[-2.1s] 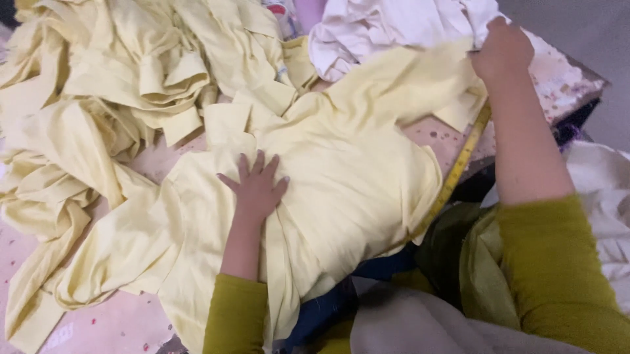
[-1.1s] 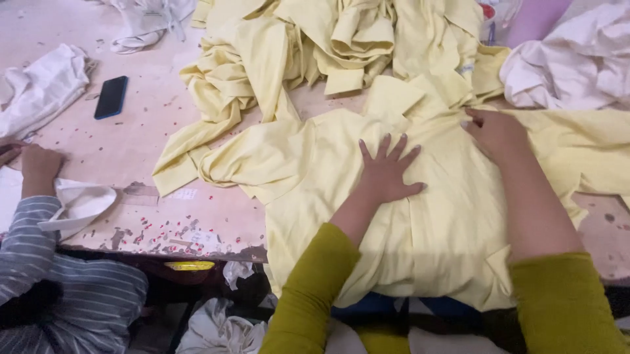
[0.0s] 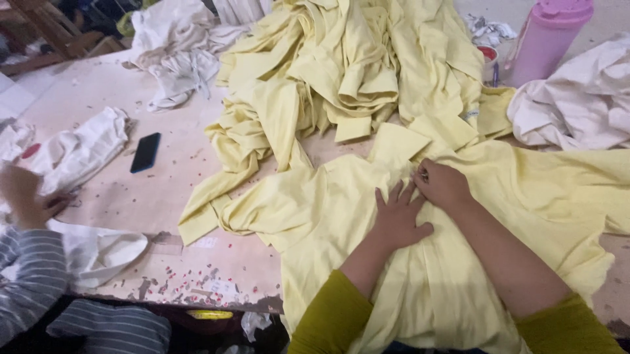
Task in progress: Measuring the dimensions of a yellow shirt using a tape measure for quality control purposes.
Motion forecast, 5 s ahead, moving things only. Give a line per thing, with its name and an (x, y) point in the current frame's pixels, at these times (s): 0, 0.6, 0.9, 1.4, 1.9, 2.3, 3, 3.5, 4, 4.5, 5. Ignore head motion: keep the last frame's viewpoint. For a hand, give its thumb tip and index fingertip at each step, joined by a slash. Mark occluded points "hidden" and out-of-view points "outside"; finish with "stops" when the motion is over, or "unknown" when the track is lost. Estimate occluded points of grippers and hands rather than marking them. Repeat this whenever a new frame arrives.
yellow long-sleeved shirt: (428, 241) (427, 241) (425, 242) (426, 237) (424, 229) (429, 235) (413, 232) (420, 229) (418, 230) (438, 238) (434, 238)
multicolored tape measure: (422, 173) (422, 173) (422, 175) (471, 212) (529, 255) hidden hidden hidden hidden (600, 306) (549, 236)
left hand: (432, 227)/(425, 195) (431, 226)/(425, 192) (430, 226)/(425, 193) (430, 218)/(425, 188) (423, 216)/(418, 190) (426, 241)/(420, 217) (420, 293)/(417, 278) (448, 317)/(467, 298) (407, 306)/(421, 289) (417, 246)/(436, 229) (436, 245)/(425, 214)
right hand: (415, 176)/(424, 178) (414, 174)/(424, 177) (414, 174)/(424, 178) (426, 165)/(426, 171) (457, 149)/(455, 155) (418, 176)/(425, 175) (408, 149)/(414, 150) (410, 165)/(417, 162) (424, 161)/(424, 155) (562, 186)/(557, 187) (526, 242)/(529, 219)

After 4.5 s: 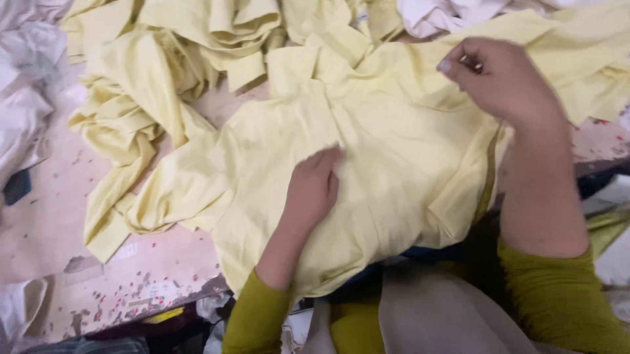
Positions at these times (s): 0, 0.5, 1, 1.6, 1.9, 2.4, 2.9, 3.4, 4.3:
yellow long-sleeved shirt: (346, 162) (348, 163) (354, 158) (351, 161) (350, 163) (345, 159) (327, 170) (332, 171) (342, 184)
multicolored tape measure: (488, 177) (447, 124) (507, 108) (503, 105) (502, 121) (513, 128) hidden hidden (394, 166)
left hand: (329, 177)/(342, 154) (350, 170)/(335, 141) (360, 162)/(342, 131) (349, 169)/(329, 136) (348, 170)/(330, 136) (349, 170)/(331, 136) (356, 218)/(336, 214) (350, 228)/(343, 233) (205, 225)/(193, 232)
right hand: (441, 70)/(437, 73) (428, 137)/(429, 113) (490, 117)/(498, 117) (469, 125)/(495, 96) (475, 133)/(485, 133) (482, 131)/(497, 135) (317, 118)/(328, 119) (323, 126)/(332, 121) (310, 162)/(320, 158)

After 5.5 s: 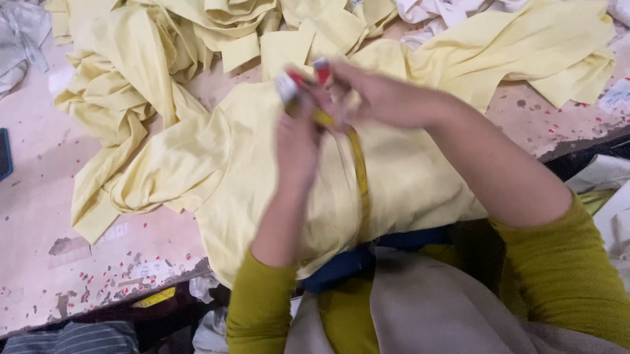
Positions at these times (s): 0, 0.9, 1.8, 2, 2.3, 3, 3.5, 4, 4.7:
yellow long-sleeved shirt: (340, 162) (340, 162) (337, 157) (337, 154) (337, 154) (337, 154) (321, 145) (330, 149) (336, 154)
multicolored tape measure: (352, 148) (354, 120) (295, 150) (302, 152) (366, 140) (348, 196) (329, 168) (303, 174) (353, 164)
left hand: (307, 96)/(329, 102) (298, 240)/(307, 250) (282, 198)/(268, 199) (335, 219)/(332, 216) (357, 141)/(354, 138) (243, 157)/(245, 151) (203, 212)/(195, 209) (195, 213)/(188, 208) (197, 210)/(193, 209)
right hand: (334, 132)/(311, 73) outside (373, 92)/(368, 94) (385, 67)/(384, 71) (357, 81)/(345, 93) (334, 103)/(333, 111) (205, 206)/(202, 200) (213, 208)/(210, 199) (512, 118)/(500, 119)

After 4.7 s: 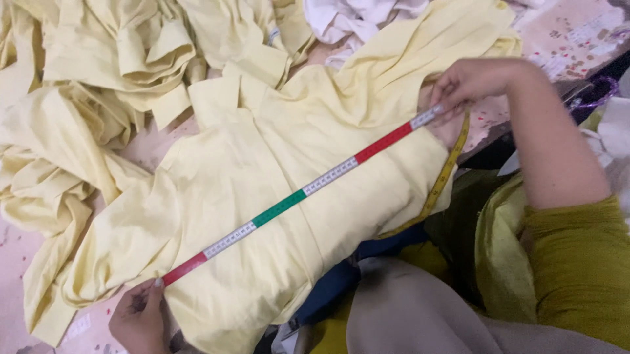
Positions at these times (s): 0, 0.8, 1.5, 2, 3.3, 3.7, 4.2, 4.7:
yellow long-sleeved shirt: (281, 192) (281, 192) (281, 192) (281, 192) (281, 192) (281, 192) (281, 192) (267, 184)
multicolored tape measure: (305, 192) (310, 195) (307, 194) (306, 193) (327, 105) (324, 99) (323, 115) (309, 134)
left hand: (157, 279)/(152, 279) (159, 280)/(154, 280) (159, 282)/(156, 283) (156, 282)/(151, 283) (243, 162)/(247, 157) (245, 162)/(249, 155) (250, 161)/(243, 159) (131, 184)/(113, 191)
right hand: (442, 112)/(432, 115) (435, 123)/(423, 124) (419, 126)/(426, 126) (424, 126)/(417, 125) (262, 146)/(256, 127) (261, 147)/(255, 129) (267, 182)/(224, 136) (297, 62)/(284, 53)

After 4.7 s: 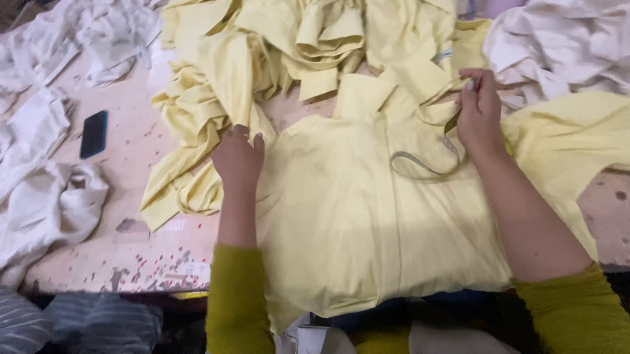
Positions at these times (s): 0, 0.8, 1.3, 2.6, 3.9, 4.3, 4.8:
yellow long-sleeved shirt: (384, 192) (387, 190) (367, 185) (358, 184) (371, 181) (369, 185) (372, 187)
multicolored tape measure: (438, 162) (435, 166) (415, 164) (392, 173) (404, 199) (411, 232) (420, 282)
crumpled yellow shirt: (212, 93) (214, 67) (217, 92) stops
left hand: (266, 137)/(250, 136) (257, 90)/(247, 86) (258, 141)/(246, 139) (349, 105)/(344, 101) (357, 112)/(356, 103) (352, 114)/(354, 115) (353, 131)/(358, 122)
right hand: (465, 91)/(456, 77) (426, 118)/(417, 113) (426, 98)/(414, 104) (361, 111)/(364, 107) (404, 200)/(399, 202) (373, 252)/(362, 250) (373, 252)/(371, 245)

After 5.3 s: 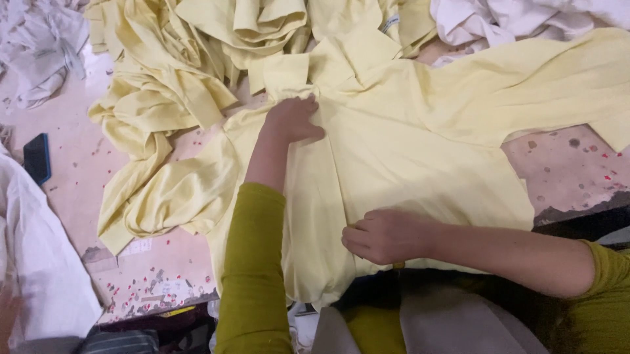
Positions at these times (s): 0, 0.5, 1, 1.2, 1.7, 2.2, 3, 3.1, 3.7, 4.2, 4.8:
multicolored tape measure: (398, 265) (401, 269) (403, 257) (486, 239) (520, 229) (475, 230) (339, 157) (340, 159) (440, 238) (415, 229) (284, 264)
left hand: (324, 136)/(315, 106) (327, 152)/(319, 108) (341, 190)/(334, 155) (343, 194)/(333, 155) (342, 193)/(333, 155) (345, 193)/(330, 154) (217, 226)/(208, 238) (207, 227)/(203, 229) (197, 229)/(190, 225) (197, 230)/(185, 229) (191, 232)/(186, 231)
right hand: (348, 248)/(345, 241) (358, 245)/(359, 241) (376, 229)/(362, 218) (516, 136)/(504, 145) (488, 148)/(501, 145) (411, 148)/(402, 143) (335, 173)/(334, 165) (336, 173)/(335, 165) (335, 171)/(336, 167) (323, 165)/(328, 164) (209, 232)/(208, 228)

